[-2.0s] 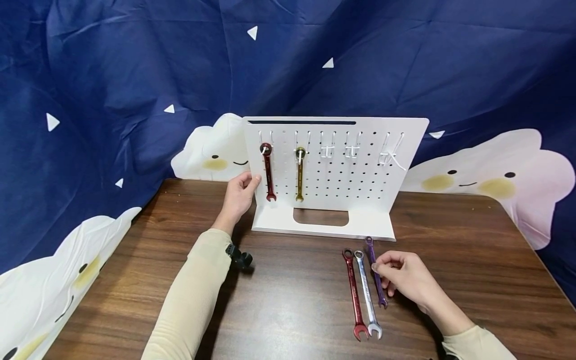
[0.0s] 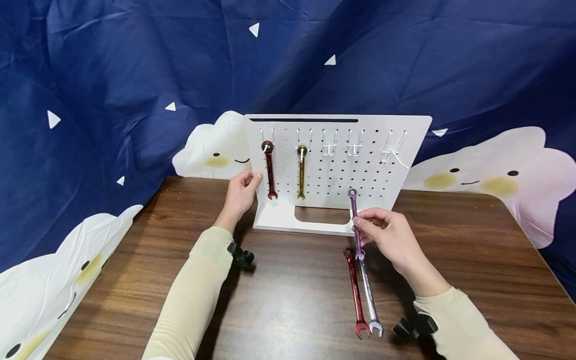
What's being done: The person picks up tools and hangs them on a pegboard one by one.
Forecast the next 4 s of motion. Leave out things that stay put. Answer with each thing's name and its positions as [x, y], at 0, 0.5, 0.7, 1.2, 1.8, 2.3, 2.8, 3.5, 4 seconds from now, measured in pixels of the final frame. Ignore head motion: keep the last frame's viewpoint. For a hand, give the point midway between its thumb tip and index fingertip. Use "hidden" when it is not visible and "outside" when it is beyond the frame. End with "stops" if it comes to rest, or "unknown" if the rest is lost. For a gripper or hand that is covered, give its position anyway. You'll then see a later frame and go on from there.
purple wrench: [356, 224] [351, 214] [348, 209] [341, 198] [336, 188] [333, 186] [330, 177] [326, 168] [326, 168]
right hand: [360, 220] [354, 209] [353, 205] [347, 194] [341, 184] [338, 183] [335, 175] [337, 173] [344, 186]

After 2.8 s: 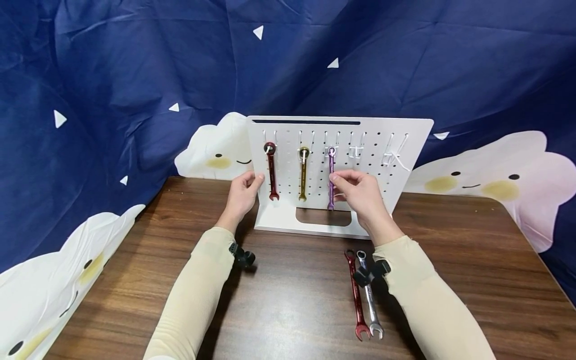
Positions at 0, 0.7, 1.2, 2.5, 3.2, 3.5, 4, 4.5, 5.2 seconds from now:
right hand: [337, 176] [338, 175] [345, 188] [360, 223] [367, 252] [368, 264] [371, 277] [372, 286] [372, 280]

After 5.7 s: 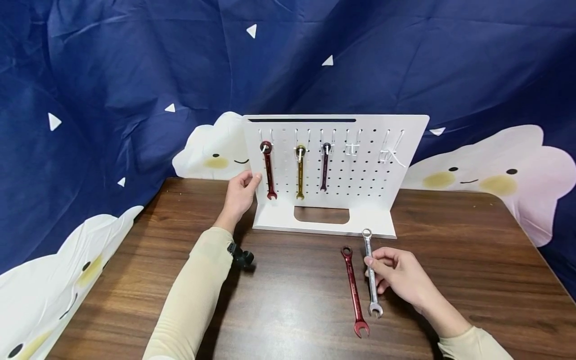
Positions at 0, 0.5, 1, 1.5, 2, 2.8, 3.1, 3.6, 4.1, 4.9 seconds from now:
silver wrench: [372, 273] [366, 255] [365, 236] [360, 219] [361, 206] [354, 194] [352, 191] [350, 184] [347, 176] [347, 171]
right hand: [371, 261] [366, 243] [366, 224] [363, 207] [364, 193] [358, 181] [356, 180] [355, 173] [354, 171] [366, 179]

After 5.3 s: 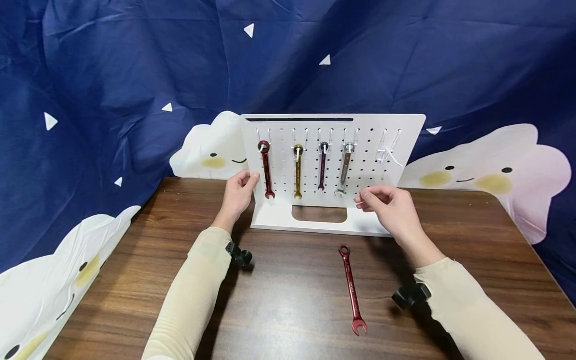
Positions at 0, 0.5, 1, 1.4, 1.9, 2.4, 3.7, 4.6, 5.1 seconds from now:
red wrench: [352, 289] [352, 289] [352, 289] [352, 289] [352, 289] [351, 289] [357, 287] [362, 274] [366, 268]
right hand: [366, 193] [367, 211] [369, 231] [367, 247] [360, 270] [356, 281] [356, 283] [361, 269] [367, 261]

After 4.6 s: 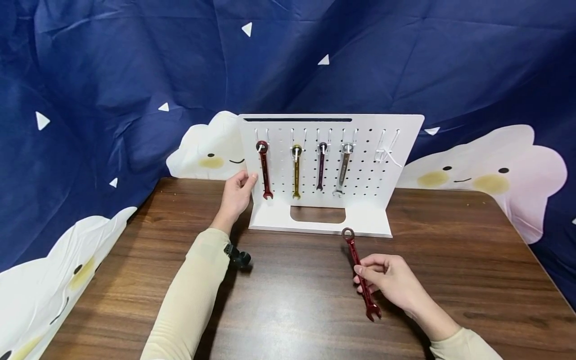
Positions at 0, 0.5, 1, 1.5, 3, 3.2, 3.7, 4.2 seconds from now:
red wrench: [361, 275] [365, 268] [374, 256] [383, 242] [394, 208] [389, 200] [384, 192] [381, 185]
right hand: [360, 270] [366, 262] [375, 250] [383, 238] [394, 206] [390, 201] [387, 192] [383, 184]

